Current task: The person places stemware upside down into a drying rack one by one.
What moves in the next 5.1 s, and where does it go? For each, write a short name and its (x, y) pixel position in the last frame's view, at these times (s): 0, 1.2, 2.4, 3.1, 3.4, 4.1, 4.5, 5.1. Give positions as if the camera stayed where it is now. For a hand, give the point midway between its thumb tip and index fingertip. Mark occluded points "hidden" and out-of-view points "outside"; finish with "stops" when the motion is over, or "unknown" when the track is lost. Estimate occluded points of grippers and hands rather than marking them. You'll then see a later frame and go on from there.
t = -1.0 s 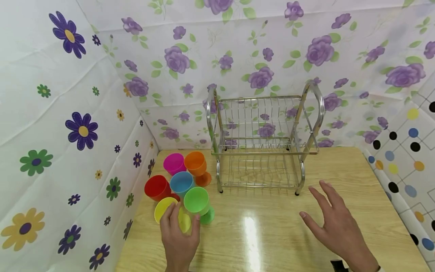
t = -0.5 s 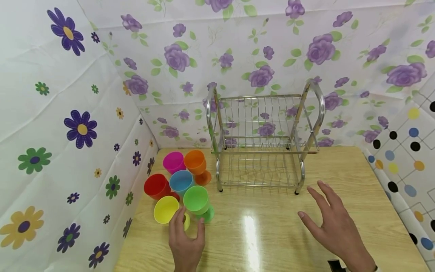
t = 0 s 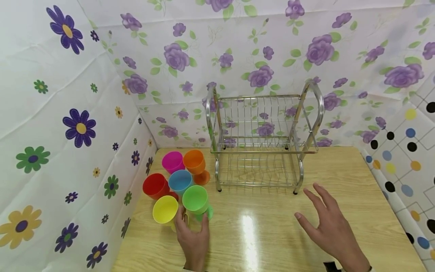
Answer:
green plastic goblet: (196, 202) (202, 201) (241, 208) (262, 217) (263, 215) (258, 202) stops
left hand: (193, 207) (199, 200) (238, 208) (259, 217) (260, 216) (242, 208) (245, 203) (247, 200)
right hand: (295, 201) (291, 201) (272, 206) (265, 214) (267, 213) (274, 202) (273, 205) (272, 205)

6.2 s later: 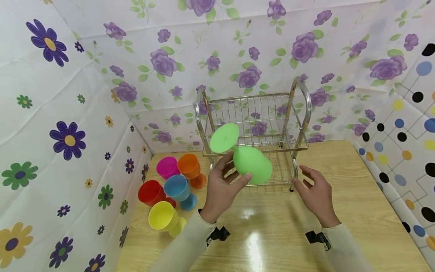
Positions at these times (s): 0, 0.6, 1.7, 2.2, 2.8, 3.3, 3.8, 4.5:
green plastic goblet: (249, 162) (266, 146) (277, 116) (284, 121) stops
left hand: (240, 161) (255, 144) (272, 116) (278, 121) (277, 122) (263, 119) (223, 146) (169, 188)

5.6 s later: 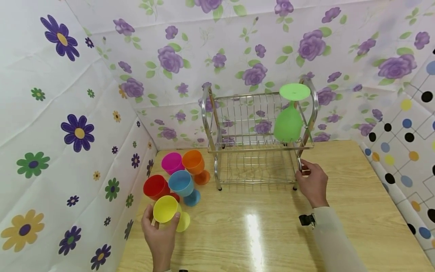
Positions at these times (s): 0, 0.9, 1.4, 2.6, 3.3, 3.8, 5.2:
yellow plastic goblet: (168, 211) (169, 210) (175, 204) (211, 197) (237, 204) (246, 213) (249, 199)
left hand: (162, 206) (167, 210) (174, 206) (212, 199) (237, 205) (246, 214) (233, 206)
right hand: (294, 164) (295, 164) (294, 164) (276, 181) (257, 205) (250, 217) (265, 203)

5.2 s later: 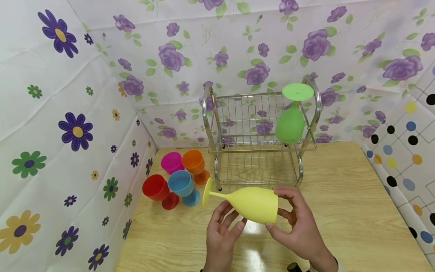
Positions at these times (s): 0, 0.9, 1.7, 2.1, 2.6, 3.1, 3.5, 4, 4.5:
yellow plastic goblet: (252, 204) (248, 205) (240, 182) (241, 155) (251, 125) (258, 120) (262, 122) stops
left hand: (234, 208) (236, 203) (229, 180) (230, 152) (242, 121) (253, 116) (258, 119) (259, 121) (254, 117)
right hand: (266, 206) (262, 206) (272, 189) (286, 176) (296, 168) stops

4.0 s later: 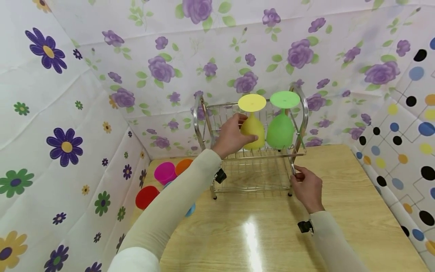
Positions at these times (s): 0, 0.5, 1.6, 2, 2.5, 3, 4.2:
blue plastic goblet: (191, 209) (191, 209) (191, 209) (191, 209) (191, 209) (191, 209) (177, 195)
left hand: (249, 128) (244, 124) (187, 154) (174, 169) (163, 189) (168, 196) (176, 196)

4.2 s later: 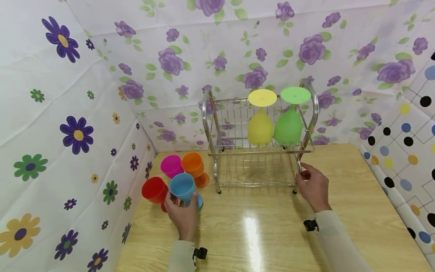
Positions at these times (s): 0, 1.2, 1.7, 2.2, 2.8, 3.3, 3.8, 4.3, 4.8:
blue plastic goblet: (184, 188) (181, 188) (192, 189) (215, 193) (239, 200) (257, 213) (254, 208) (255, 199) (252, 201)
left hand: (183, 189) (187, 187) (196, 188) (214, 193) (235, 201) (252, 214) (248, 210) (237, 204) (236, 200)
right hand: (294, 167) (295, 170) (287, 175) (272, 183) (263, 196) (255, 207) (258, 204) (268, 195) (270, 194)

